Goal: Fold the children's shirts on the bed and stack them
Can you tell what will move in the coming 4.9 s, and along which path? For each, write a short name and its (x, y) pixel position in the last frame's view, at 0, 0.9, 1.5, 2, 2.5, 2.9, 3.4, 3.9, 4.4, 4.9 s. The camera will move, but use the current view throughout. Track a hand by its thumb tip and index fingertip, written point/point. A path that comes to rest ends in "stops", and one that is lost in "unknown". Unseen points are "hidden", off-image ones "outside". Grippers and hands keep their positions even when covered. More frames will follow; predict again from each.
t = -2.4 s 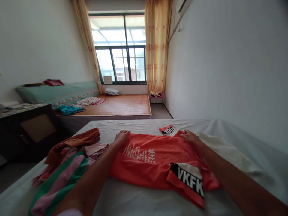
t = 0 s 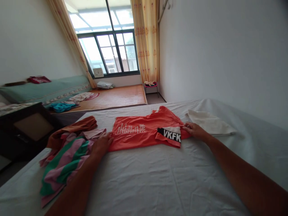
left hand: (112, 138)/(112, 134) (117, 139)/(119, 139) (114, 138)/(116, 138) (127, 139)/(128, 140) (158, 125)/(156, 123) (156, 126)/(158, 123) (159, 127)/(164, 125) (165, 131)/(164, 126) (148, 126)/(147, 126) (121, 123)/(120, 119)
right hand: (183, 128)/(185, 130) (180, 145)/(176, 143) (170, 116)/(173, 121) (174, 123)/(178, 126) (174, 122)/(174, 123) (176, 121)/(172, 114) (175, 121)/(169, 118) (168, 129)/(166, 125) (167, 126)/(167, 125) (160, 114)/(160, 113)

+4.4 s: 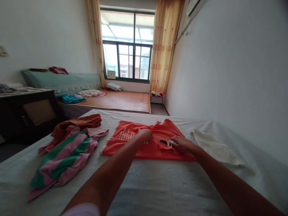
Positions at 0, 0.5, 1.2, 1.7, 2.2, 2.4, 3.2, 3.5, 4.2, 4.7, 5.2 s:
left hand: (153, 136)/(151, 136) (126, 127)/(125, 123) (124, 127)/(124, 123) (121, 124)/(121, 121) (123, 122)/(124, 122) (123, 121)/(124, 121) (125, 136)/(129, 134) (143, 140)/(146, 138) (157, 141)/(158, 133) (130, 133)/(130, 132) (157, 145)/(161, 137)
right hand: (171, 141)/(172, 140) (166, 127)/(166, 126) (166, 119)/(164, 115) (167, 115)/(168, 117) (164, 120)/(164, 119) (165, 119)/(165, 118) (179, 147)/(172, 142) (182, 144)/(177, 144) (180, 139)/(178, 138) (168, 151)/(163, 142) (164, 150)/(162, 140)

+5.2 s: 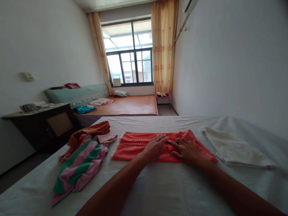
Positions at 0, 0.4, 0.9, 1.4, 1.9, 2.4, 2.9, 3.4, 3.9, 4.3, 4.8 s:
red-orange printed T-shirt: (161, 147) (161, 146) (160, 146) (159, 147) (157, 146) (157, 147) (157, 147) (168, 146) (177, 147) stops
left hand: (164, 147)/(168, 139) (172, 153)/(174, 145) (139, 136)/(139, 133) (129, 135)/(130, 132) (129, 136)/(126, 132) (127, 135)/(127, 133) (127, 137)/(121, 140) (142, 128)/(139, 127) (164, 130)/(159, 130) (167, 142)/(164, 141) (163, 139)/(162, 136)
right hand: (172, 152)/(169, 142) (182, 146)/(179, 141) (179, 150)/(173, 143) (180, 147)/(176, 140) (183, 147)/(180, 140) (189, 143)/(186, 139) (191, 142)/(188, 139) (208, 136)/(202, 132) (203, 139)/(198, 136) (201, 140)/(197, 138) (201, 143)/(196, 140)

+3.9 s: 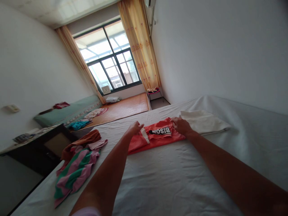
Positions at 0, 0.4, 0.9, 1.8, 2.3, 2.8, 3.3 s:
red-orange printed T-shirt: (154, 136) (152, 136) (146, 136) (153, 135) (170, 128) (157, 130) (145, 133)
left hand: (142, 125)/(139, 126) (144, 134)/(143, 133) (143, 132)/(143, 130) (137, 130)/(137, 129) (170, 119)/(168, 115) (160, 136)/(157, 128) (156, 137)/(154, 129)
right hand: (174, 123)/(171, 122) (173, 124)/(170, 123) (172, 126)/(169, 126) (180, 116)/(177, 114) (182, 114)/(179, 113) (169, 126)/(173, 122) (167, 125)/(166, 120)

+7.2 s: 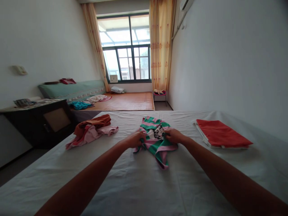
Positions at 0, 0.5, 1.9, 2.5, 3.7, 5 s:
left hand: (139, 143)/(145, 143) (146, 156)/(147, 150) (138, 120)/(140, 118) (130, 133)/(132, 128) (132, 140)/(132, 140) (132, 128)/(133, 129)
right hand: (166, 136)/(162, 134) (182, 132)/(183, 132) (183, 122)/(182, 121) (175, 158)/(167, 152) (183, 146)/(179, 146) (183, 137)/(180, 138)

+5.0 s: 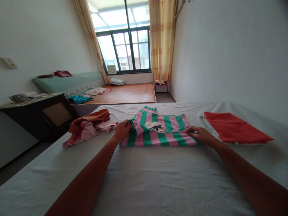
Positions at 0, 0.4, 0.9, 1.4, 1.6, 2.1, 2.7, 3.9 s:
green and pink striped shirt: (160, 130) (158, 130) (153, 131) (153, 129) (152, 130) (153, 130) (160, 129) (161, 127)
left hand: (132, 124)/(133, 125) (132, 124)/(132, 117) (130, 130)/(132, 126) (131, 132)/(134, 129) (131, 133)/(133, 129) (129, 127)/(134, 123) (140, 136)/(142, 129) (145, 103)/(145, 104)
right hand: (189, 134)/(186, 134) (189, 134)/(187, 135) (153, 134)/(151, 127) (147, 122)/(147, 124) (143, 124)/(142, 124) (146, 131)/(139, 129) (181, 123)/(180, 119) (181, 112)/(180, 112)

